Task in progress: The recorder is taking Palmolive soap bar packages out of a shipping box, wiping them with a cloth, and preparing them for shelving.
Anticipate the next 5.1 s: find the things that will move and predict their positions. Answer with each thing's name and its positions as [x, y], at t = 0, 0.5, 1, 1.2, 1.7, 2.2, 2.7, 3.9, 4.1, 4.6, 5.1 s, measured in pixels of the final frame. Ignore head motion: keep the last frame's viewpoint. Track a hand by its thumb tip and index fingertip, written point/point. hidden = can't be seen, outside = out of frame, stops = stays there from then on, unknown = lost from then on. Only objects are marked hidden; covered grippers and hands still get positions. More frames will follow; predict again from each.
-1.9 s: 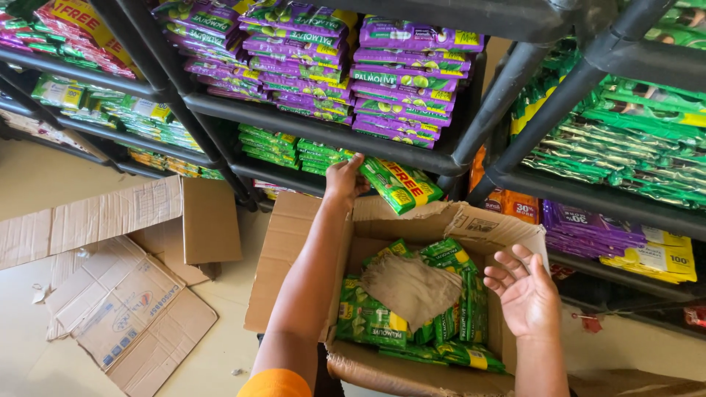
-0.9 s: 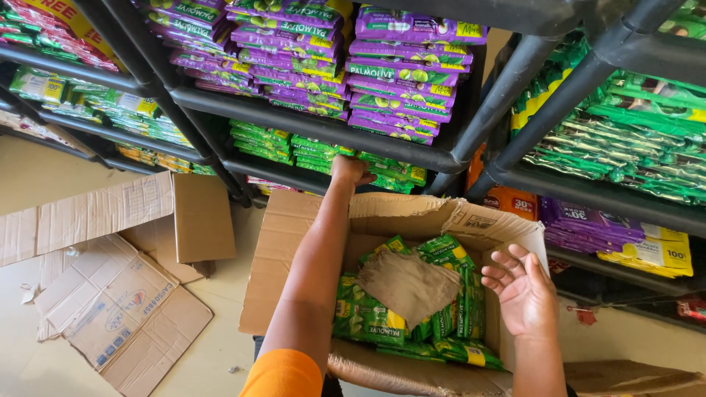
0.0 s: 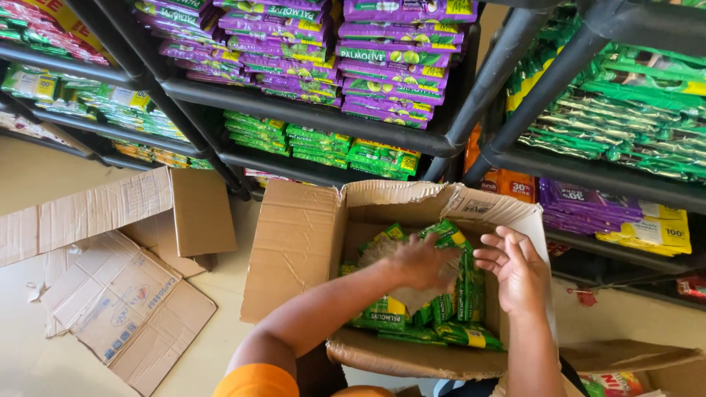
off-white cloth: [408, 271] [422, 244] [426, 246] [429, 243] [429, 216] [485, 246] [462, 240] [477, 263] [454, 245] [438, 225] [436, 227]
green Palmolive pack: [471, 289] [469, 288] [474, 281] [474, 274] [465, 255] [510, 255] [499, 265] [485, 256] [469, 256] [474, 265] [461, 268]
left hand: [450, 290]/[462, 249] [411, 245]/[440, 221] [413, 248]/[447, 223] [418, 245]/[447, 214] [427, 217]/[437, 180] [458, 281]/[492, 246] [467, 265]/[479, 236] [491, 309]/[503, 258] [474, 268]/[447, 201] [456, 242]/[442, 217] [467, 251]/[469, 217]
right hand: [513, 237]/[501, 229] [458, 281]/[471, 263] [472, 278]/[489, 270] [494, 278]/[498, 259] [521, 265]/[471, 233] [542, 276]/[519, 229] [543, 265]/[498, 226] [517, 266]/[484, 235] [492, 272]/[459, 241] [510, 263]/[487, 240] [504, 259]/[469, 231]

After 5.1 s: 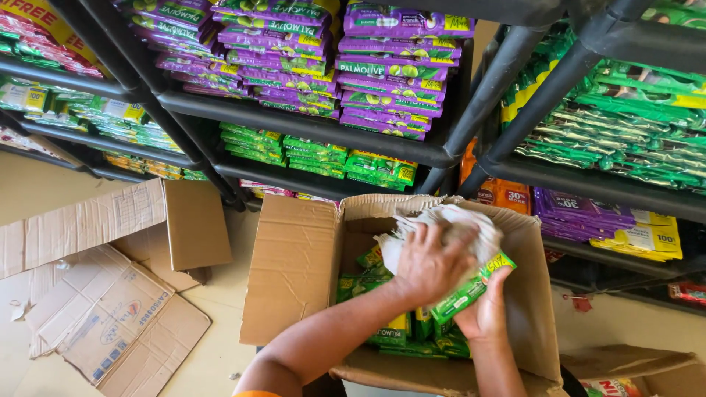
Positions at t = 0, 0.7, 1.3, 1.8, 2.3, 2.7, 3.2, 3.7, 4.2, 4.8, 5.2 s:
off-white cloth: [443, 237] [438, 226] [453, 244] [458, 248] [468, 261] [442, 224] [447, 238] [437, 235] [424, 223] [403, 279] [403, 279]
green Palmolive pack: [468, 278] [462, 280] [462, 288] [465, 285] [504, 258] [482, 246] [486, 247] [481, 252] [505, 250] [463, 229] [293, 193]
left hand: [474, 261]/[476, 227] [465, 242]/[467, 213] [482, 280]/[493, 252] [487, 287]/[498, 260] [463, 305]/[500, 270] [454, 241]/[450, 214] [491, 313]/[492, 247] [474, 275]/[486, 242] [442, 232]/[440, 205] [432, 240]/[425, 229] [249, 179]/[261, 180]
right hand: [511, 268]/[473, 240] [502, 271]/[468, 248] [522, 275]/[481, 240] [529, 275]/[482, 240] [561, 268]/[503, 233] [517, 261]/[513, 251] [529, 267]/[495, 236] [522, 268]/[486, 237] [578, 281]/[529, 233] [493, 268]/[496, 238] [486, 265]/[482, 251]

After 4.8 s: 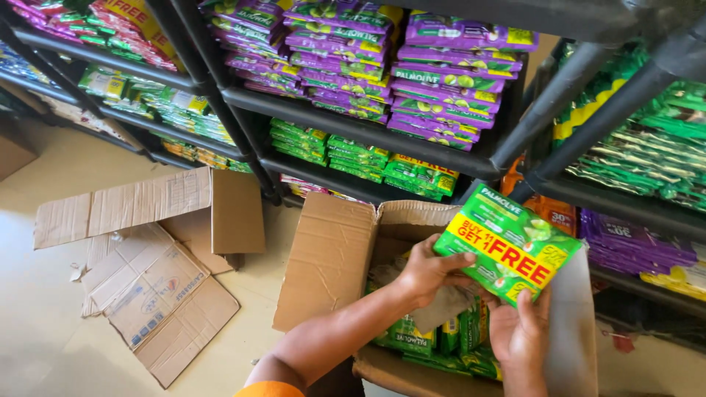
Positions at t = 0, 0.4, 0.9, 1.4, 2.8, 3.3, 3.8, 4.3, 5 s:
off-white cloth: [432, 296] [432, 296] [432, 296] [432, 296] [424, 284] [448, 272] [467, 254] [483, 241] [478, 245]
green Palmolive pack: [506, 246] [338, 192] [290, 139] [304, 144] [302, 126] stops
green Palmolive pack: hidden [477, 290] [477, 290] [477, 290] [474, 303] [475, 307] [495, 310] [497, 295] [518, 290]
left hand: [471, 254]/[463, 242] [297, 174]/[307, 176] [267, 124]/[271, 127] [290, 117]/[290, 116] [461, 310]/[467, 283] [448, 263]/[460, 256] [464, 245]/[479, 230] [507, 266]/[516, 230] [504, 264]/[495, 252]
right hand: [534, 290]/[539, 260] [524, 287]/[521, 273] [507, 283]/[507, 273] [506, 283]/[507, 275] [479, 302]/[482, 282] [461, 309]/[483, 270] [501, 297]/[508, 294] [546, 268]/[515, 241] [579, 270]/[529, 241]

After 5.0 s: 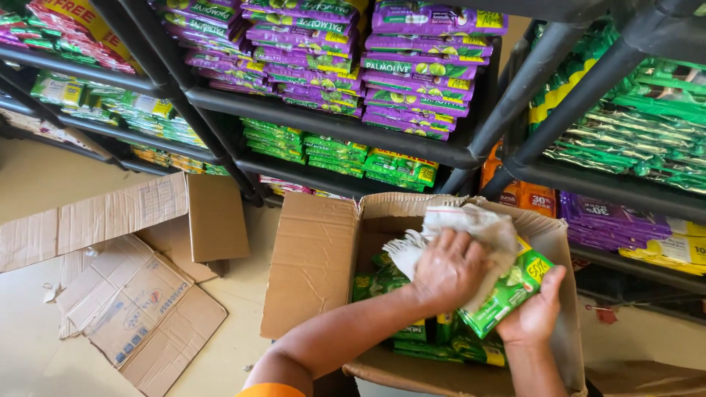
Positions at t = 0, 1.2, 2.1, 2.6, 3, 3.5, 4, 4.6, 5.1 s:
off-white cloth: [461, 245] [472, 263] [447, 241] [465, 253] [448, 232] [451, 236] [458, 242] [474, 258] [440, 230]
green Palmolive pack: [504, 288] [513, 283] [501, 276] [505, 259] [491, 278] [489, 286] [494, 283] [490, 277] [489, 264]
left hand: [489, 264]/[479, 252] [509, 303]/[522, 260] [475, 245]/[478, 228] [504, 301]/[493, 232] [483, 253]/[488, 219] [484, 258]/[492, 226] [498, 277]/[506, 239] [509, 316]/[527, 277] [461, 218]/[445, 195]
right hand: [563, 265]/[512, 237] [572, 277]/[524, 241] [543, 269]/[533, 248] [563, 272]/[516, 237] [553, 278]/[497, 242] [553, 283]/[495, 245] [557, 284]/[502, 246] [550, 281]/[508, 247] [582, 293]/[498, 245]

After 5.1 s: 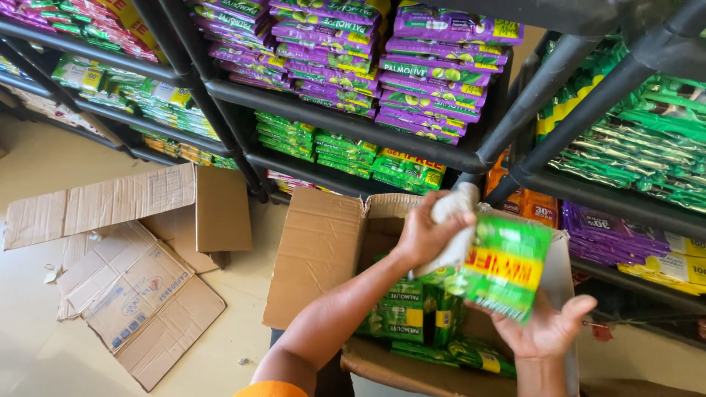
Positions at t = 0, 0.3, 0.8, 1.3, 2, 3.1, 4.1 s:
off-white cloth: [450, 229] [450, 241] [477, 268] [461, 239] [437, 224] [461, 247] [402, 300]
green Palmolive pack: [496, 265] [505, 263] [509, 271] [492, 276] [480, 256] [497, 262] [495, 256]
left hand: [472, 218]/[457, 197] [458, 215]/[453, 218] [516, 319]/[538, 274] [478, 231]/[464, 219] [444, 203]/[444, 195] [485, 255]/[473, 203] [465, 261]/[464, 250]
right hand: [587, 296]/[506, 248] [521, 277]/[511, 250] [546, 282]/[513, 250] [511, 302]/[495, 263] [514, 292]/[504, 257] [500, 282]/[503, 258] [513, 276]/[506, 251]

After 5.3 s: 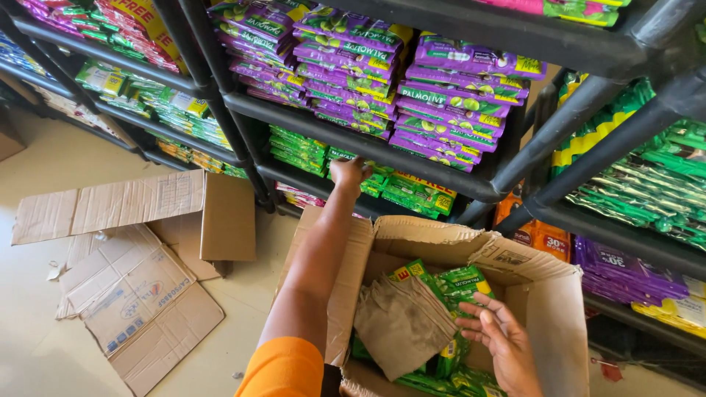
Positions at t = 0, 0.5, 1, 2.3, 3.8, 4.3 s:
off-white cloth: [403, 323] [403, 323] [403, 323] [421, 284] [442, 268] [458, 280]
green Palmolive pack: [463, 296] [463, 296] [463, 296] [470, 327] [485, 298] [478, 294]
left hand: [363, 154]/[357, 159] [364, 157]/[363, 160] [401, 169]/[381, 163] [428, 279]/[444, 243] [466, 273]/[452, 222] [492, 328]/[494, 271]
right hand: [485, 313]/[473, 297] [480, 314]/[470, 299] [472, 307]/[474, 291] [489, 322]/[494, 303] [553, 301]/[503, 266] [544, 309]/[495, 269]

